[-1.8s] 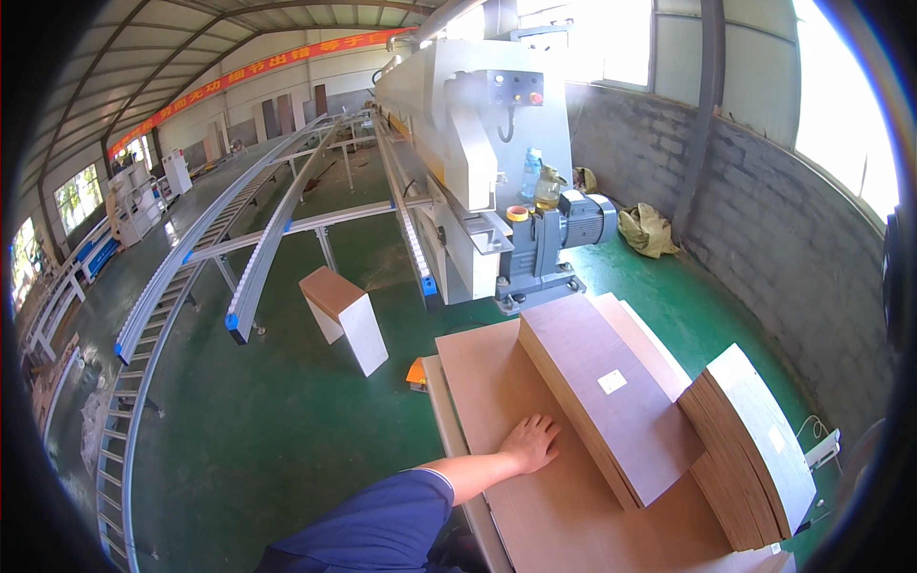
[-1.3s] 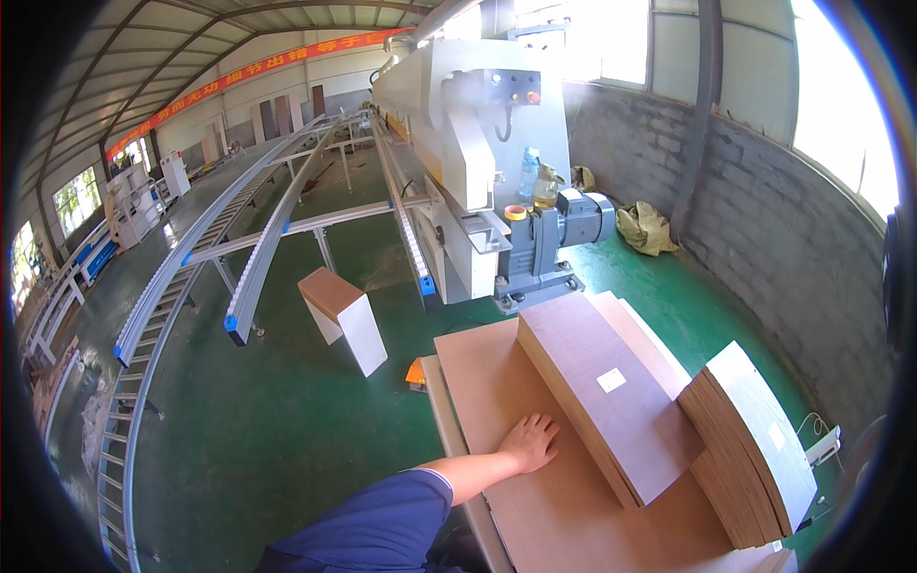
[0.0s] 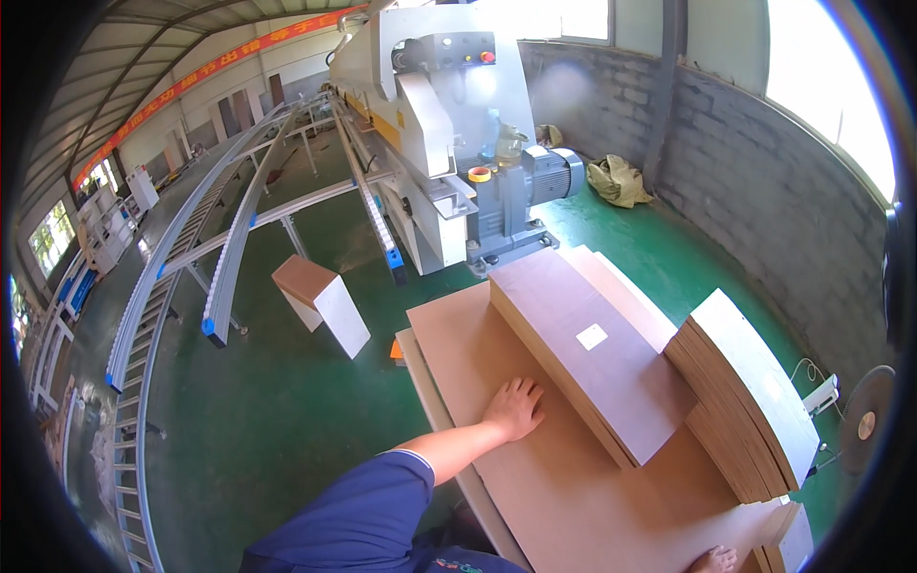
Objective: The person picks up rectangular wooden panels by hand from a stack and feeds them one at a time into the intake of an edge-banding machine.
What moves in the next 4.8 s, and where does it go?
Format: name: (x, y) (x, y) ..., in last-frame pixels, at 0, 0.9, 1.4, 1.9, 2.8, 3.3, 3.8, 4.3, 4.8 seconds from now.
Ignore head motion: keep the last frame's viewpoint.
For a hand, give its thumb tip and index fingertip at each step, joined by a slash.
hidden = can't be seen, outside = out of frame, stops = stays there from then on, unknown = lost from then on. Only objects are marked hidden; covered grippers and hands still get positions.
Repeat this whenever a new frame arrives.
wide brown wooden panel with white label: hidden hidden hidden hidden (363, 124) (363, 124) (363, 124) (435, 166) (443, 174)
left hand: (541, 410)/(537, 390) (536, 410)/(535, 392) (539, 411)/(537, 393) (538, 416)/(541, 410) (417, 252)/(427, 258) (419, 238)/(422, 250) (422, 230)/(424, 245) (433, 230)/(442, 236) (446, 240)/(453, 240)
right hand: (719, 549)/(728, 554) (720, 552)/(729, 556) (716, 558)/(723, 560) (571, 508)/(593, 498) (582, 495)/(606, 496) (579, 496)/(604, 497) (576, 497)/(600, 498) (572, 508)/(594, 504) (574, 509)/(595, 505)

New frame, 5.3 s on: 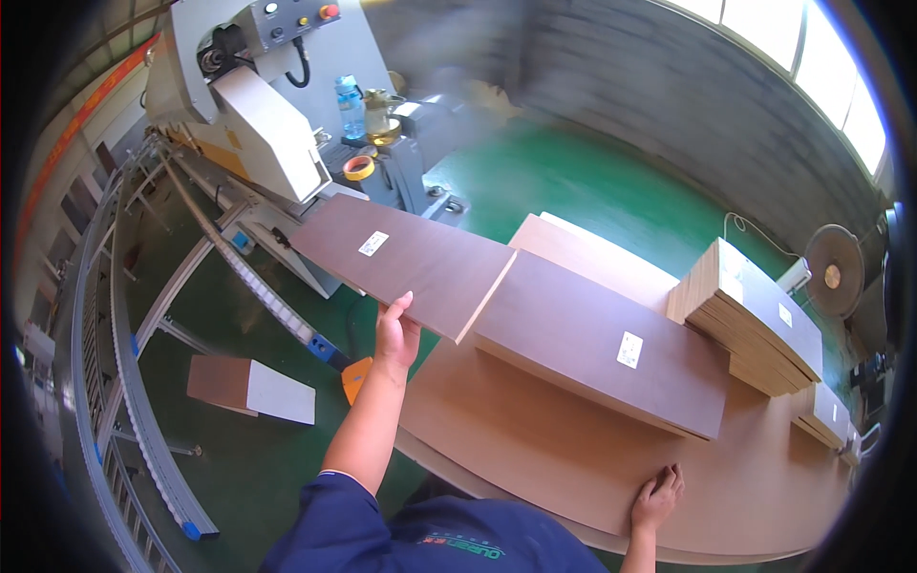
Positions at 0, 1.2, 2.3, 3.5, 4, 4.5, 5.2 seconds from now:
wide brown wooden panel with white label: (401, 259) (491, 324) (593, 358) (630, 357) (627, 346) (626, 342) (620, 338)
left hand: (407, 295)/(405, 273) (543, 414)/(523, 377) (516, 426)/(520, 408) (497, 365)/(492, 309) (496, 345)/(499, 295) (495, 341)/(504, 292) (487, 331)/(510, 293)
right hand: (657, 482)/(670, 470) (625, 397)/(634, 380) (734, 431)/(750, 409) (688, 435)/(726, 392) (686, 441)/(726, 393) (687, 442)/(729, 394) (702, 442)/(733, 395)

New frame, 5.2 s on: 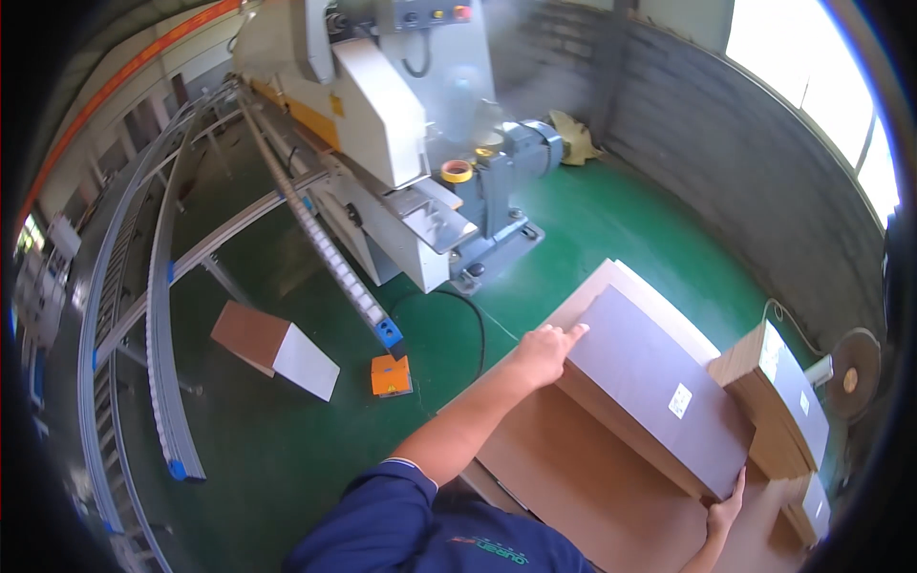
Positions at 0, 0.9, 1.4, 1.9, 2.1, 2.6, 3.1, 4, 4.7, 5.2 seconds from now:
narrow brown wooden panel with drilled holes: hidden (343, 163) (343, 163) (343, 163) (422, 214) (473, 235) (583, 284) (670, 377) (730, 397) (743, 418)
left hand: (552, 356)/(582, 326) (433, 304)/(441, 310) (398, 270)/(411, 279) (406, 240)/(410, 256) (419, 247)/(428, 260) (456, 258)/(465, 259) (553, 329)/(551, 312) (652, 472)/(658, 462) (567, 335)/(561, 319) (566, 332)/(563, 315)
right hand: (705, 503)/(742, 465) (677, 521)/(688, 520) (675, 528)/(684, 524) (667, 534)/(680, 528) unknown

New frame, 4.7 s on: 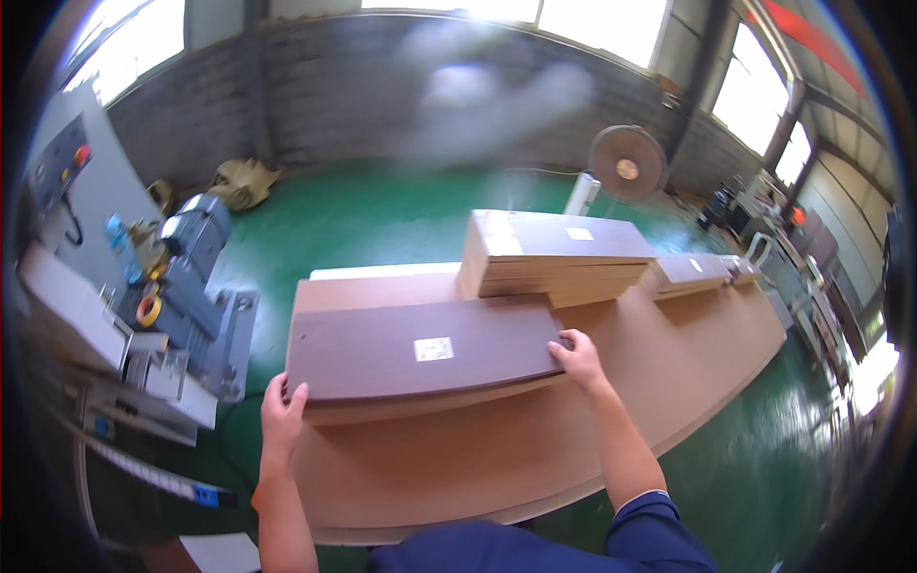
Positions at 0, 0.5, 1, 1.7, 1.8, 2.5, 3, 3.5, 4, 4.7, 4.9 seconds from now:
narrow brown wooden panel with drilled holes: (430, 350) (453, 349) (486, 354) (689, 349) (709, 342) (708, 271) (705, 263) (695, 262) stops
left hand: (300, 386)/(290, 375) (297, 386)/(286, 372) (328, 401)/(303, 383) (557, 421)/(540, 405) (592, 402)/(574, 386) (622, 408)/(616, 393) (626, 409)/(618, 395) (624, 415)/(619, 399) (629, 409)/(622, 395) (634, 401)/(626, 390) (637, 397)/(628, 388)
right hand: (549, 345)/(558, 335) (545, 339)/(552, 333) (568, 354)/(571, 346) (663, 381)/(656, 362) (681, 376)/(679, 360) (698, 285)/(696, 286) (693, 284)/(689, 285) (685, 282)/(681, 286) (683, 280)/(679, 284) (689, 292)/(686, 293) (681, 336)/(682, 328)

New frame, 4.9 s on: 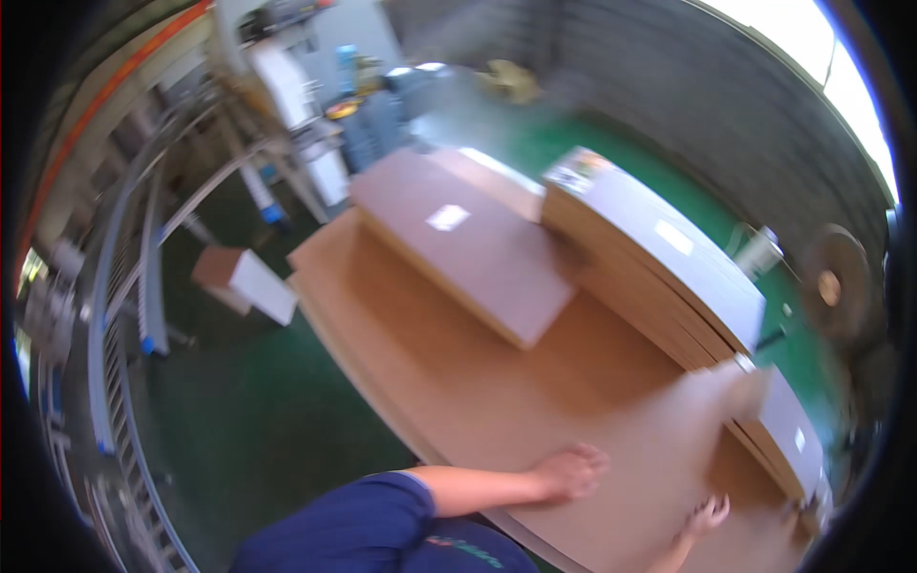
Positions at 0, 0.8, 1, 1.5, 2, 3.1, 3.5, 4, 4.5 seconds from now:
left hand: (592, 482)/(600, 467) (332, 377)/(320, 366) (319, 374)/(304, 361) (353, 267)/(343, 246) (348, 263)/(341, 250) unknown
right hand: (713, 499)/(724, 494) (621, 411)/(639, 406) (629, 409)/(647, 407) (642, 439)/(666, 440) (629, 449)/(653, 451) (622, 435)/(647, 439) (621, 435)/(647, 439) unknown

